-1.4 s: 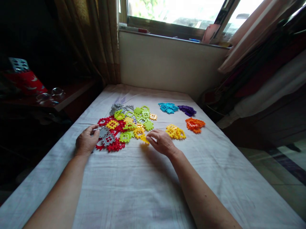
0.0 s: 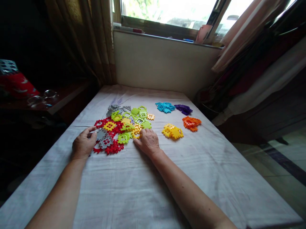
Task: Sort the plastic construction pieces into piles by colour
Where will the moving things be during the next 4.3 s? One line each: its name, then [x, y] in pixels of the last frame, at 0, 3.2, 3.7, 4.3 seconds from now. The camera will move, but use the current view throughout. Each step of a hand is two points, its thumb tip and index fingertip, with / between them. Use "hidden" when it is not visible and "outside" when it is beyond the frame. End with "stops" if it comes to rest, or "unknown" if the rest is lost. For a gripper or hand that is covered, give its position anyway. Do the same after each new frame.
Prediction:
smartphone: hidden outside [54, 154] [59, 151]
grey lattice piece: [93, 132] [86, 156] stops
left hand: [95, 132]/[95, 128] outside [30, 150]/[67, 134] [44, 143]/[75, 134]
right hand: [135, 139]/[140, 136] [149, 146]/[149, 149] [150, 147]/[149, 150] [147, 149]/[146, 152]

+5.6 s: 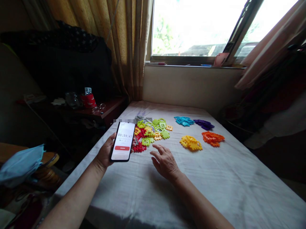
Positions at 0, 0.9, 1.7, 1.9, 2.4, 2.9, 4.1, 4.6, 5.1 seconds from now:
smartphone: [123, 141] [117, 145] [129, 148] [130, 148] [131, 148] [131, 148] [31, 150] [26, 156] [22, 164]
left hand: [117, 134]/[130, 133] [112, 137]/[125, 135] [123, 138]/[137, 139] [124, 138]/[138, 139] [125, 138]/[138, 140] [126, 138]/[139, 140] [39, 149]/[20, 150] unknown
right hand: [154, 157]/[150, 154] [148, 154]/[145, 146] [136, 145]/[136, 132] [135, 145]/[136, 134] [141, 146]/[141, 136] [142, 144]/[141, 135] [158, 153]/[155, 148] [159, 153]/[155, 149] [139, 148]/[138, 144]

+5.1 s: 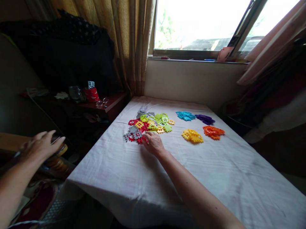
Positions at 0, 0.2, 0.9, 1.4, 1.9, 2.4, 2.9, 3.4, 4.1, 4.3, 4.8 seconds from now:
grey square window piece: [137, 134] [137, 135] [149, 130] [156, 125] stops
yellow open-frame piece: hidden hidden [162, 128] [162, 128] [163, 132] [177, 127] [192, 129] [194, 132] hidden hidden hidden
small yellow lattice piece: hidden hidden hidden hidden [162, 128] [162, 128] [162, 128] [158, 131] [162, 133] [163, 133] [193, 129]
left hand: [67, 134]/[61, 130] [106, 136]/[105, 129] [131, 137]/[129, 132] stops
right hand: [143, 140]/[142, 137] [136, 140]/[138, 135] [147, 134]/[146, 135] [161, 131]/[159, 126] [159, 135]/[160, 133] [177, 129]/[176, 125] [188, 129]/[187, 128] [157, 137]/[154, 133] [160, 138]/[162, 134] [160, 137]/[162, 133] [189, 127]/[192, 127]

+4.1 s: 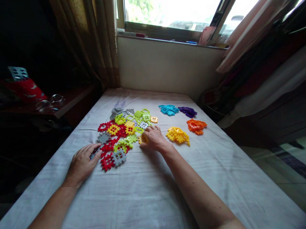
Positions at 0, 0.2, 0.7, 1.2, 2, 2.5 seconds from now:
grey lattice piece: [95, 153] [95, 153] [95, 152] [96, 152] [97, 145] [98, 141]
small yellow lattice piece: [142, 140] [143, 140] [178, 129] [181, 133] hidden hidden
yellow square window piece: [130, 128] [130, 128] [130, 128] [130, 128] [141, 127] [175, 131]
left hand: [100, 151]/[101, 145] [100, 151]/[100, 146] [100, 151]/[100, 145] [101, 150]/[101, 145] [101, 144]/[102, 139] [102, 138]/[103, 135]
right hand: [141, 145]/[143, 139] [140, 144]/[143, 137] [173, 126]/[175, 125] [154, 130]/[154, 126] [140, 130]/[140, 122] [171, 130]/[172, 127]

